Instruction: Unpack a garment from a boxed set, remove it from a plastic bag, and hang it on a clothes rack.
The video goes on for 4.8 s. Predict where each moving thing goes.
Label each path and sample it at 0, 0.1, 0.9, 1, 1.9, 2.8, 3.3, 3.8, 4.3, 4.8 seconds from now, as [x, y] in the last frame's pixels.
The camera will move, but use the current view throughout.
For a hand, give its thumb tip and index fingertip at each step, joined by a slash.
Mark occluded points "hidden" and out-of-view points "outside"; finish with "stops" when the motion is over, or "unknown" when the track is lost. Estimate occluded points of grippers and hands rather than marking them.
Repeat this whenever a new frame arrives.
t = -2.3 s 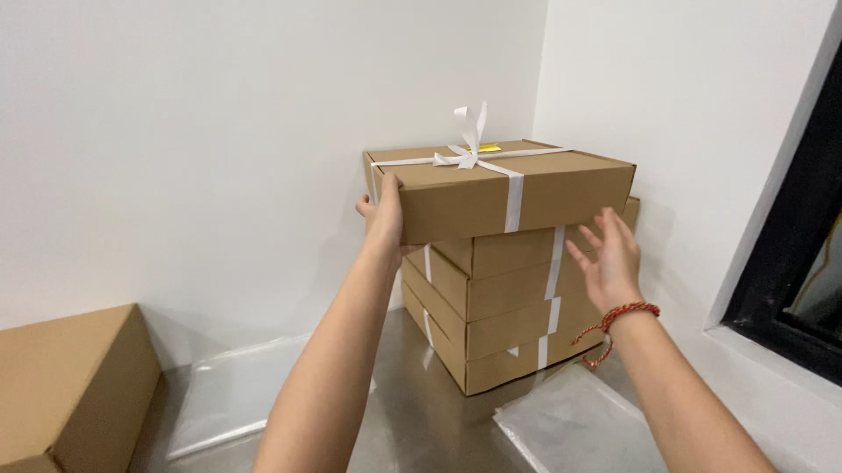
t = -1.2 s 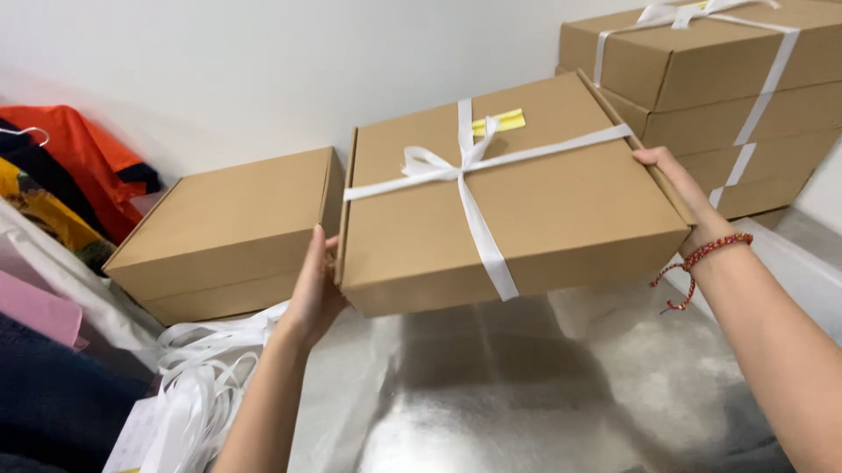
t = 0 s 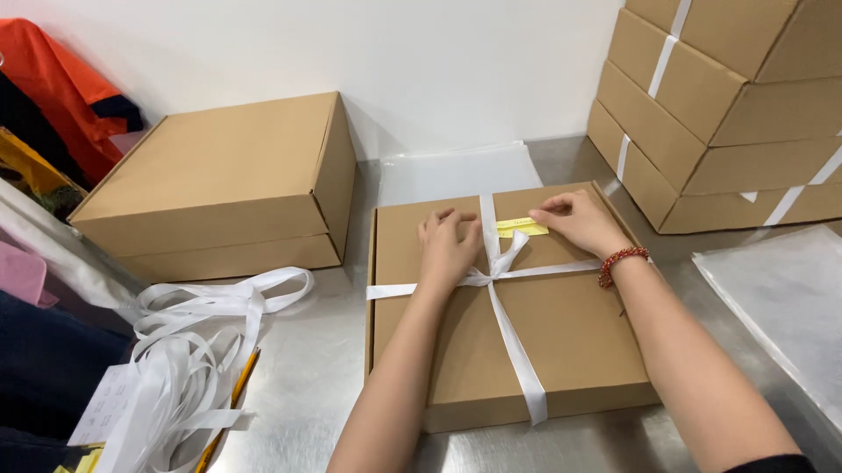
long white ribbon: [491, 277] [491, 277] [491, 277] [491, 277] [491, 277] [491, 277] [478, 266] [477, 264] [477, 264] [464, 245]
small yellow paper label: [521, 227] [519, 227] [465, 232] [398, 235] outside hidden hidden hidden hidden hidden
left hand: [478, 227]/[474, 221] [479, 224]/[474, 218] [444, 239]/[447, 229] [377, 245]/[379, 235] outside [375, 271]/[380, 261] [436, 263]/[422, 253] [430, 252]/[427, 250] [427, 242]/[427, 240] [356, 224]/[361, 229]
right hand: [531, 219]/[542, 213] [534, 230]/[541, 219] [504, 220]/[501, 210] [479, 222]/[476, 214] [320, 348]/[317, 327] [476, 244]/[467, 230] [511, 250]/[496, 229] [517, 243]/[503, 245] [494, 252]/[480, 242] [567, 195]/[566, 190]

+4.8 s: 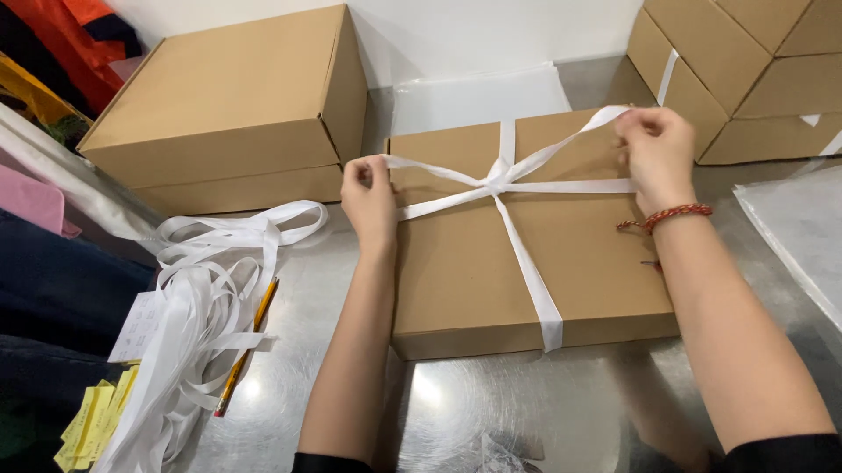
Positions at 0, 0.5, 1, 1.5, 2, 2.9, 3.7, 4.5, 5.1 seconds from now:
long white ribbon: [496, 185] [510, 200] [498, 209] [636, 216] [572, 199] [604, 179] [540, 198] stops
left hand: [377, 160]/[383, 166] [377, 159]/[324, 138] [437, 188]/[440, 183] [447, 192]/[441, 179] [489, 195]/[479, 186] [583, 32]/[566, 23] [472, 154]/[465, 135] [430, 219]/[424, 198] [399, 250]/[387, 202]
right hand: [624, 126]/[623, 120] [734, 94]/[753, 75] [466, 271]/[485, 251] outside/[814, 204] [820, 219]/[803, 242] [616, 193]/[615, 195] [612, 208]/[605, 209] [745, 252]/[722, 252] [749, 329]/[665, 333]

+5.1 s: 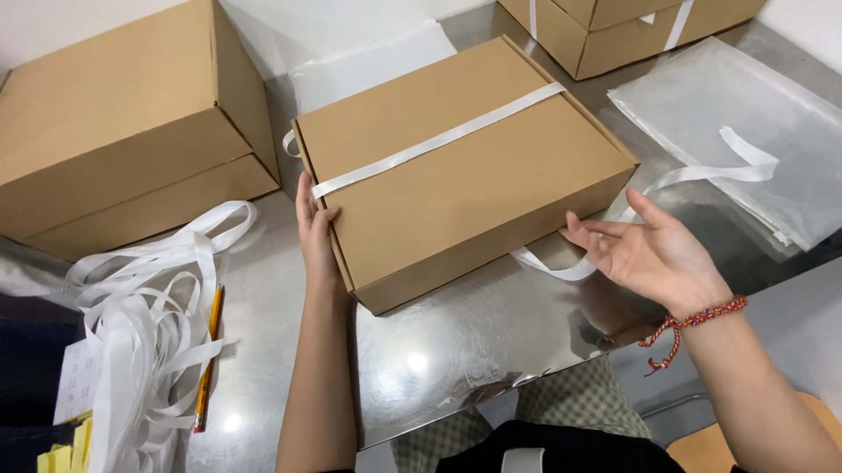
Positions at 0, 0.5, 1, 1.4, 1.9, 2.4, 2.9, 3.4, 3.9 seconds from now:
brown cardboard box with hinged lid: [454, 171] [458, 161] [459, 142] [508, 161] [546, 209] [539, 162] [531, 111] [505, 109] [513, 110]
long white ribbon: [441, 141] [441, 141] [437, 112] [424, 103] [229, 175] [318, 174] [322, 186] [359, 258] outside
left hand: [333, 215]/[308, 175] [341, 213]/[316, 171] [360, 204]/[335, 164] [315, 191]/[299, 172] [36, 206]/[2, 180] [383, 160]/[367, 132] [398, 168]/[388, 150] [376, 284]/[365, 278] outside
right hand: [630, 191]/[575, 218] [594, 135]/[576, 191] [564, 115]/[567, 141] [624, 101]/[600, 115] [666, 90]/[648, 97] unknown

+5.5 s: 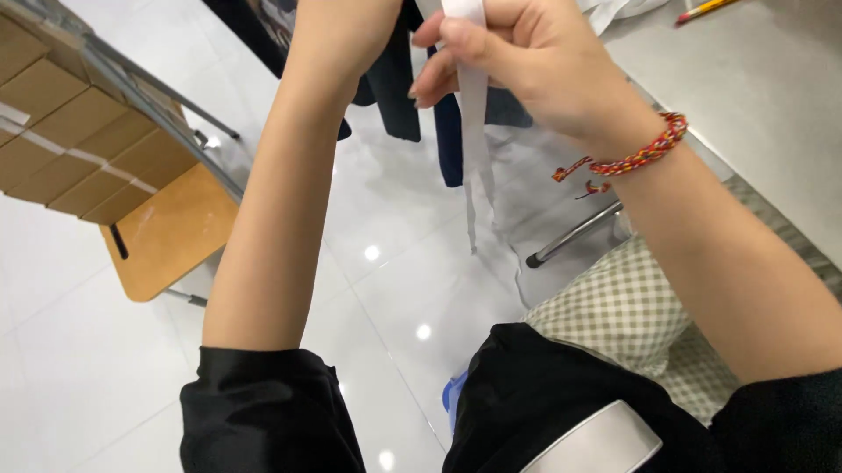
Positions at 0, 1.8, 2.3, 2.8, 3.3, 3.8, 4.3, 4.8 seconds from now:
long white ribbon: [474, 105] [421, 136] [435, 136] [450, 127] [472, 111] [451, 67] [402, 79] [402, 92]
left hand: outside/[416, 24] [427, 73]/[446, 69] [465, 97]/[451, 80] [472, 146]/[506, 149] [481, 59]/[528, 43] outside outside outside

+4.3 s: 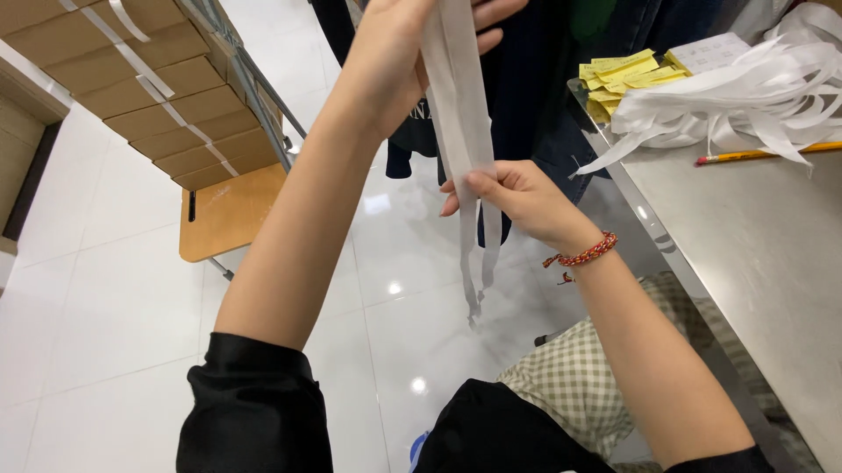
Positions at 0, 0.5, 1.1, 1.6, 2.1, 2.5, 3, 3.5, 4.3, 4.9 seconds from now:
long white ribbon: [463, 131] [461, 141] [491, 163] [512, 164] [526, 159] [477, 199] [501, 150] [497, 145] [816, 65] [738, 91]
left hand: outside outside [381, 70]/[416, 60] [432, 162]/[533, 172] [520, 253]/[537, 257] [524, 179]/[548, 174] [537, 37]/[569, 25] outside outside [805, 38]/[777, 50]
right hand: [472, 176]/[450, 194] [497, 226]/[483, 242] [521, 199]/[509, 214] [518, 116]/[491, 124] [554, 101]/[530, 89] [512, 190]/[494, 195] [542, 187]/[469, 187] [482, 236]/[479, 242] [681, 98]/[718, 54] [660, 139]/[681, 115]

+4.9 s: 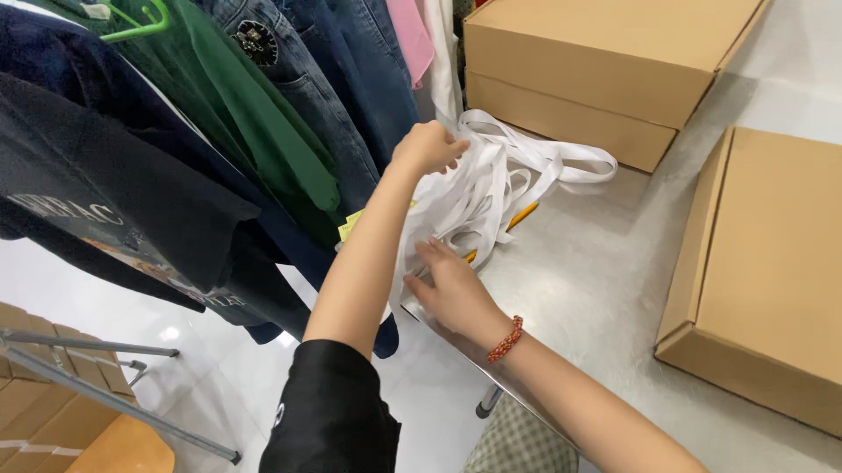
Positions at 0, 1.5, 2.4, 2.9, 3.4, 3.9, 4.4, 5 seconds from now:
brown cardboard box with hinged lid: [763, 269] outside outside outside outside [838, 316] [820, 320] [820, 320]
rolled pink garment in clear plastic bag: hidden hidden hidden [813, 313] [813, 313] [813, 313] [813, 313] [838, 278]
left hand: [464, 147]/[456, 157] [677, 278]/[671, 251] [700, 241]/[707, 251] [640, 283]/[646, 265] [670, 271]/[672, 221] [706, 296]/[709, 249] [605, 317]/[666, 253] [655, 218]/[676, 162]
right hand: [402, 285]/[411, 250] outside outside outside unknown

